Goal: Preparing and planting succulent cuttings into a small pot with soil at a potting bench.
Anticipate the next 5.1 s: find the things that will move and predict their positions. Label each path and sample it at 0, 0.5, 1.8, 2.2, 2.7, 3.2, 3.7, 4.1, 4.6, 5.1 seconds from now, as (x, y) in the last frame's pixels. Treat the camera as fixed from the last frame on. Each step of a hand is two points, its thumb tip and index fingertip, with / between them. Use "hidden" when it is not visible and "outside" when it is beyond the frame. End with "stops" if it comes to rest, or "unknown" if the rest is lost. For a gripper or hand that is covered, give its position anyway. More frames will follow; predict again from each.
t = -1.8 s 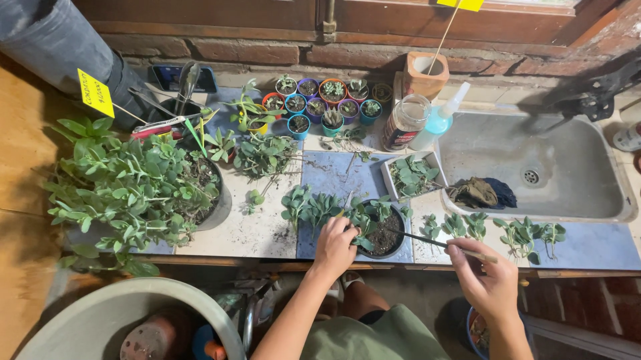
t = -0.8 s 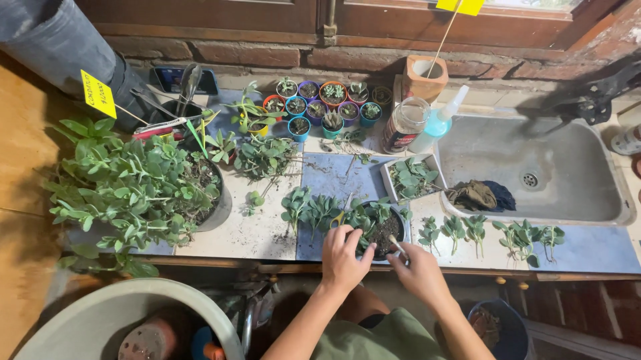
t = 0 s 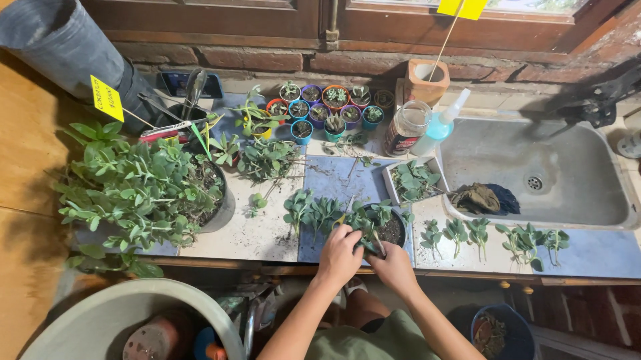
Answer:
thin dark planting stick: (380, 244) (397, 250) (384, 240) (387, 238) (370, 236) (374, 238) (378, 237) (417, 241) (442, 252) (445, 256)
leafy succulent cutting: (365, 238) (364, 237) (358, 231) (357, 231) (353, 228) (355, 230) (357, 230) (360, 232) (363, 232) (357, 231)
left hand: (360, 247)/(361, 237) (353, 239)/(361, 240) (350, 238)/(347, 216) (348, 239)/(344, 227) (348, 237)/(348, 227) (351, 237)/(348, 227) (351, 238)/(348, 227) (370, 243)/(358, 225) (364, 238)/(357, 236) (358, 234)/(351, 235)
right hand: (368, 259)/(370, 254) (373, 248)/(373, 240) (361, 239)/(363, 234) (364, 241)/(372, 237) (361, 241)/(375, 245) (367, 243)/(378, 245) (367, 245)/(378, 245) (405, 244)/(404, 247) (437, 252)/(432, 259) (450, 252)/(435, 254)

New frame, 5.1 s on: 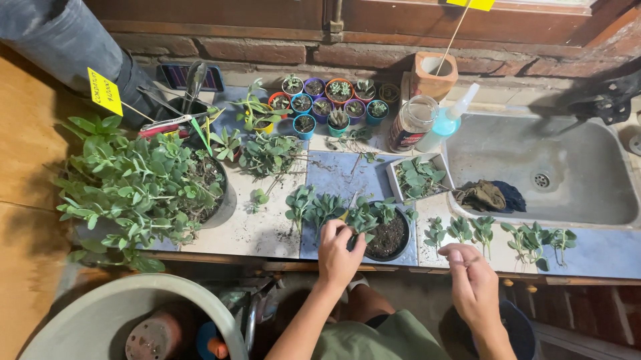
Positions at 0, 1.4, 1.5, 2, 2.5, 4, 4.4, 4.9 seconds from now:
thin dark planting stick: (451, 257) (391, 230) (391, 235) (396, 234) (402, 236) (381, 224) (378, 227) (376, 234)
leafy succulent cutting: (361, 230) (323, 241) (321, 241) (318, 242) (321, 245) (325, 242) (328, 240) (330, 240)
left hand: (362, 233)/(354, 234) (311, 236)/(321, 230) (308, 233)/(320, 229) (323, 235)/(319, 225) (323, 235)/(326, 233) (333, 234)/(328, 229) stops
right hand: (456, 253)/(440, 255) (383, 232)/(378, 229) (386, 237)/(380, 234) (396, 236)/(390, 233) (400, 237)/(392, 233) (371, 227)/(373, 228) (368, 228)/(368, 231) (367, 235)/(368, 236)

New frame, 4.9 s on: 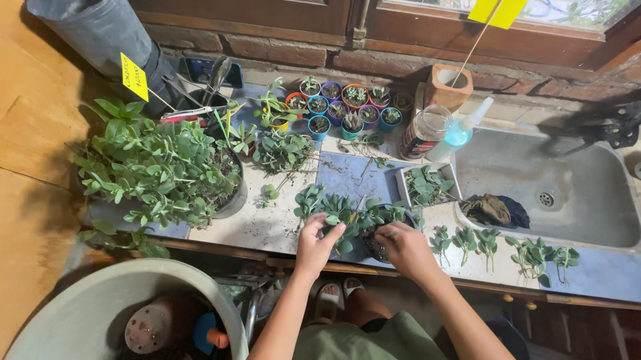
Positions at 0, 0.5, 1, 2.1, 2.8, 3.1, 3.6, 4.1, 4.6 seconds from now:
thin dark planting stick: (386, 235) (384, 234) (384, 228) (395, 237) (445, 241) (448, 244) (422, 244) (387, 228) (389, 222)
leafy succulent cutting: (340, 237) (343, 238) (345, 235) (374, 228) (378, 232) (382, 232) (378, 231) (368, 230) (367, 223)
left hand: (342, 228)/(335, 224) (342, 229)/(338, 224) (337, 229)/(333, 220) (373, 228)/(373, 222) (373, 235)/(378, 228) (378, 238)/(382, 233) (367, 240)/(365, 218) (365, 244)/(360, 242) (372, 236)/(365, 235)
right hand: (377, 235)/(377, 236) (372, 237)/(372, 235) (375, 229)/(380, 231) (384, 239)/(383, 233) (450, 243)/(444, 241) (453, 247)/(447, 245) (410, 254)/(411, 233) (381, 236)/(383, 227) (381, 233)/(386, 232)

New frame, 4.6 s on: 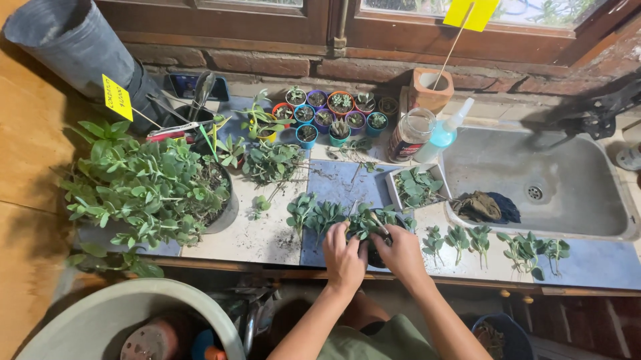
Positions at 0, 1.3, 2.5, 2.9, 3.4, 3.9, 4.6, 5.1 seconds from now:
thin dark planting stick: (381, 226) (377, 228) (380, 229) (427, 246) (434, 251) (431, 250) (434, 250) (443, 254)
leafy succulent cutting: (359, 229) (357, 229) (363, 233) (363, 233) (371, 237) stops
left hand: (365, 241)/(357, 240) (363, 241)/(357, 243) (352, 244)/(347, 226) (379, 249)/(383, 229) (360, 236)/(363, 231) (361, 236)/(364, 230) (359, 240)/(367, 225) (356, 248)/(373, 244)
right hand: (374, 238)/(378, 237) (372, 241)/(371, 233) (374, 244)/(375, 228) (421, 231)/(412, 242) (439, 248)/(431, 247) (437, 249)/(430, 249) (439, 248)/(430, 247) (448, 250)/(440, 251)

